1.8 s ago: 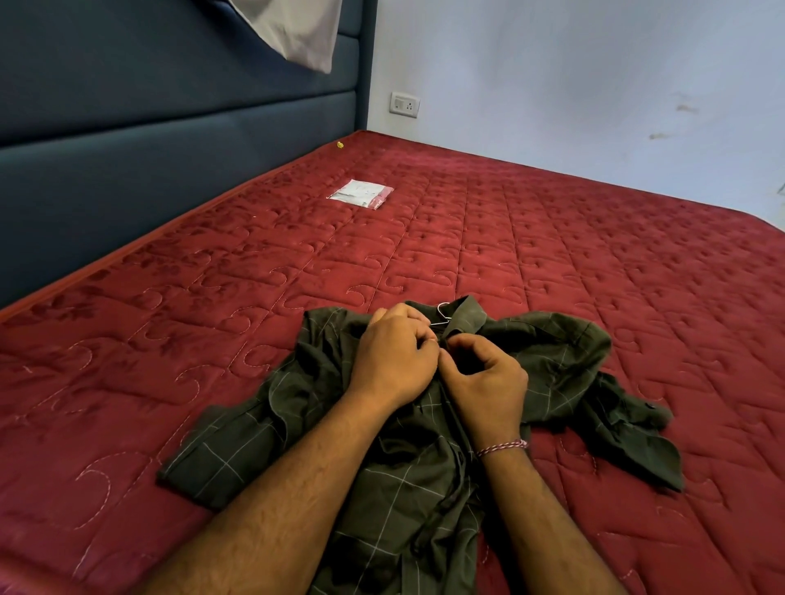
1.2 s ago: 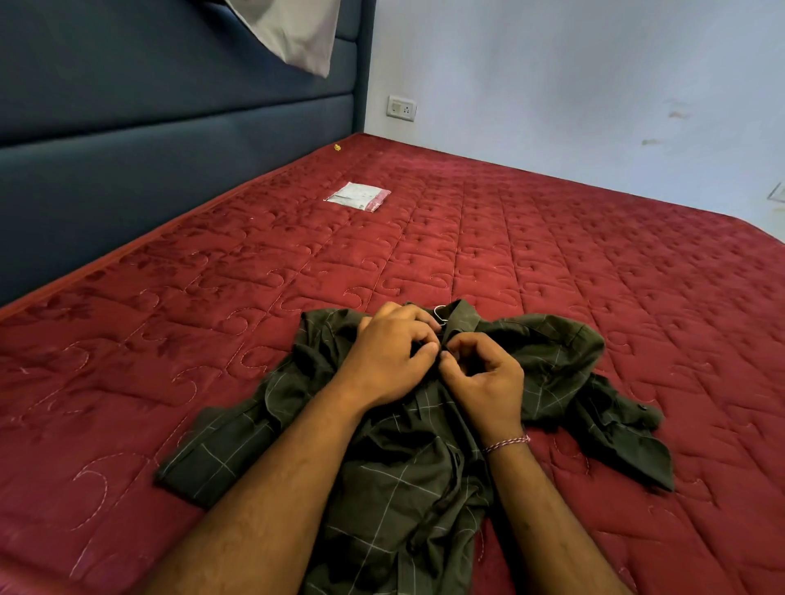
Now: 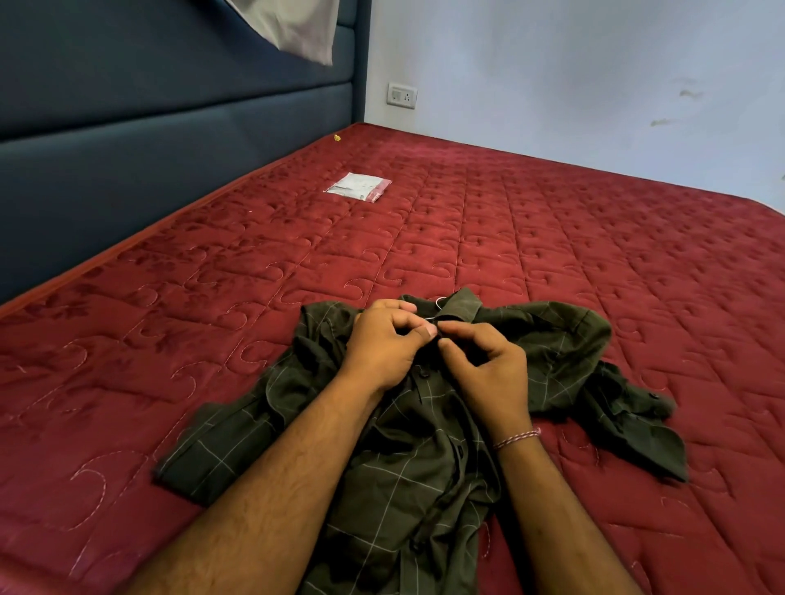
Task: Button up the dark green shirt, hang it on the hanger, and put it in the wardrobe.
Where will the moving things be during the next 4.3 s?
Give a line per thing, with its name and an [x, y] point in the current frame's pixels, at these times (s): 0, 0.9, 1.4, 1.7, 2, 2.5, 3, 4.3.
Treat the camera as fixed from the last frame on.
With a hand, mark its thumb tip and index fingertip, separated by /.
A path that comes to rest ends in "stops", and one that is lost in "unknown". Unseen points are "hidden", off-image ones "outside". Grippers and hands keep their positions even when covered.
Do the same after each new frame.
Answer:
left hand: [440, 326]/[438, 330] [440, 317]/[439, 319] [431, 314]/[435, 316] [435, 320]/[439, 322] [437, 321]/[436, 329] [427, 331]/[426, 347] [430, 330]/[438, 346] [435, 329]/[440, 331]
right hand: [444, 341]/[442, 328] [457, 336]/[459, 329] [442, 337]/[440, 330] [450, 330]/[448, 323] [437, 333]/[443, 326] [437, 344]/[436, 334] [438, 344]/[443, 341] [454, 336]/[458, 328]

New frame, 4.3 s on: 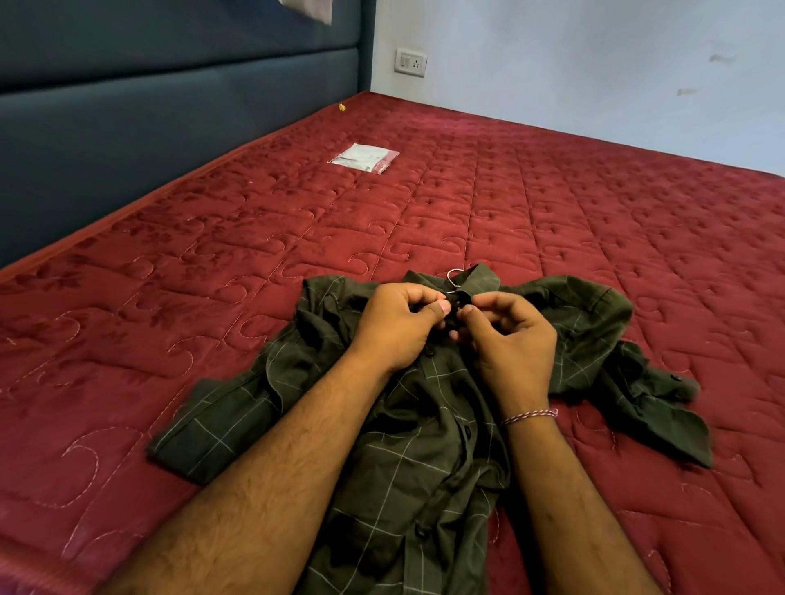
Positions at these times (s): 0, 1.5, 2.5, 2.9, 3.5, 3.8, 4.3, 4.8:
dark green checked shirt: [437, 415] [511, 280] hidden hidden hidden hidden hidden hidden
metal wire hanger: [453, 282] [575, 80] hidden hidden hidden hidden hidden hidden
left hand: [443, 304]/[449, 306] outside/[520, 18] unknown
right hand: [464, 311]/[468, 303] [625, 45]/[620, 44] unknown

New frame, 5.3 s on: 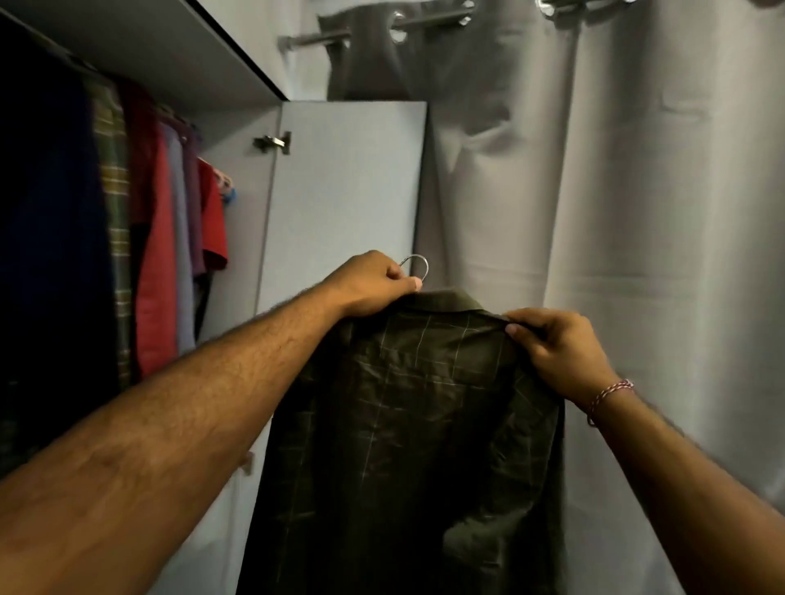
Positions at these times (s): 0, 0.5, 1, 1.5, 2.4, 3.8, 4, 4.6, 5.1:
dark green checked shirt: [411, 448] [217, 370] [21, 279] outside outside outside stops
metal wire hanger: [415, 274] [220, 227] outside outside outside hidden hidden hidden hidden
right wardrobe door: [337, 209] [337, 209] [337, 209] [337, 209] [337, 209] [337, 209] [337, 209] [337, 209] [409, 398]
left hand: [421, 281]/[411, 296] [212, 252]/[210, 254] outside outside outside outside [39, 344]/[47, 295] [316, 467]/[318, 426] [372, 471]/[379, 432]
right hand: [508, 329]/[497, 323] [316, 276]/[302, 275] [125, 158]/[106, 152] [40, 96]/[23, 80] [14, 49]/[28, 49] [46, 242]/[48, 200] [115, 357]/[118, 311] [371, 460]/[388, 419] [390, 453]/[381, 445]

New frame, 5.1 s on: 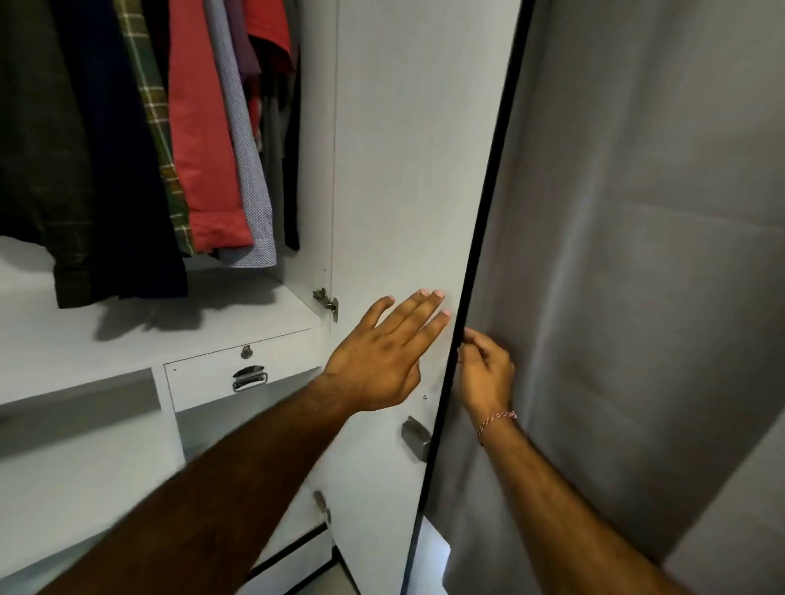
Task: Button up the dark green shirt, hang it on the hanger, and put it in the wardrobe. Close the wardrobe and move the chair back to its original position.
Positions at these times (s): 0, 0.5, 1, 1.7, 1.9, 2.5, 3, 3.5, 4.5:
right wardrobe door: [405, 245] [261, 241] [252, 210] [205, 204] stops
left hand: [421, 358]/[443, 308] [163, 367]/[194, 296] [119, 336]/[128, 264] [38, 312]/[32, 242] outside unknown
right hand: [466, 342]/[456, 327] [251, 331]/[231, 293] [193, 310]/[160, 262] [116, 295]/[117, 248] outside unknown

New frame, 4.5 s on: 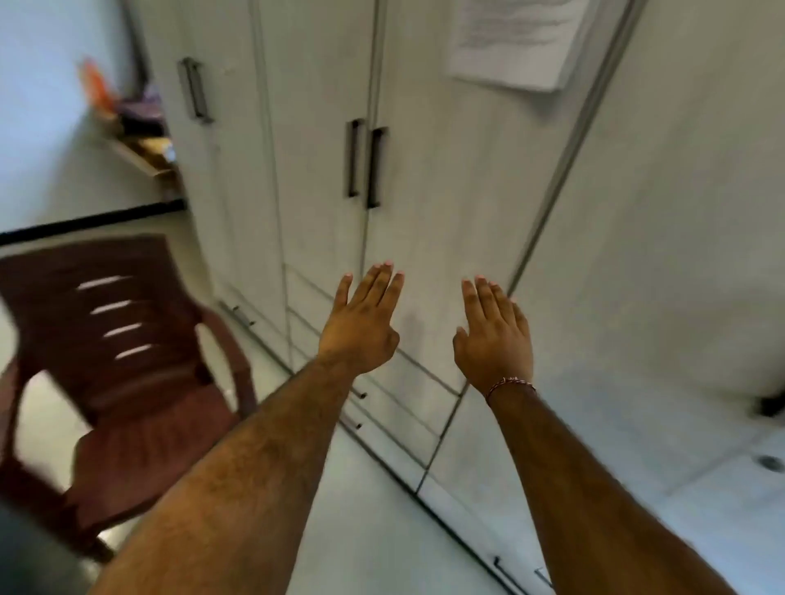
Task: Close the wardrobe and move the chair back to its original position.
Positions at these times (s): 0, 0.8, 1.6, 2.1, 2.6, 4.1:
brown plastic chair: [129, 393] [129, 393] [126, 373] [182, 377] [293, 468] outside
left hand: [388, 329]/[391, 272] outside [4, 435]/outside [57, 403]/[49, 394] [194, 437]/[200, 417] outside
right hand: [461, 334]/[468, 284] [174, 372]/[183, 343] [217, 358]/[225, 328] [254, 401]/[282, 377] outside outside

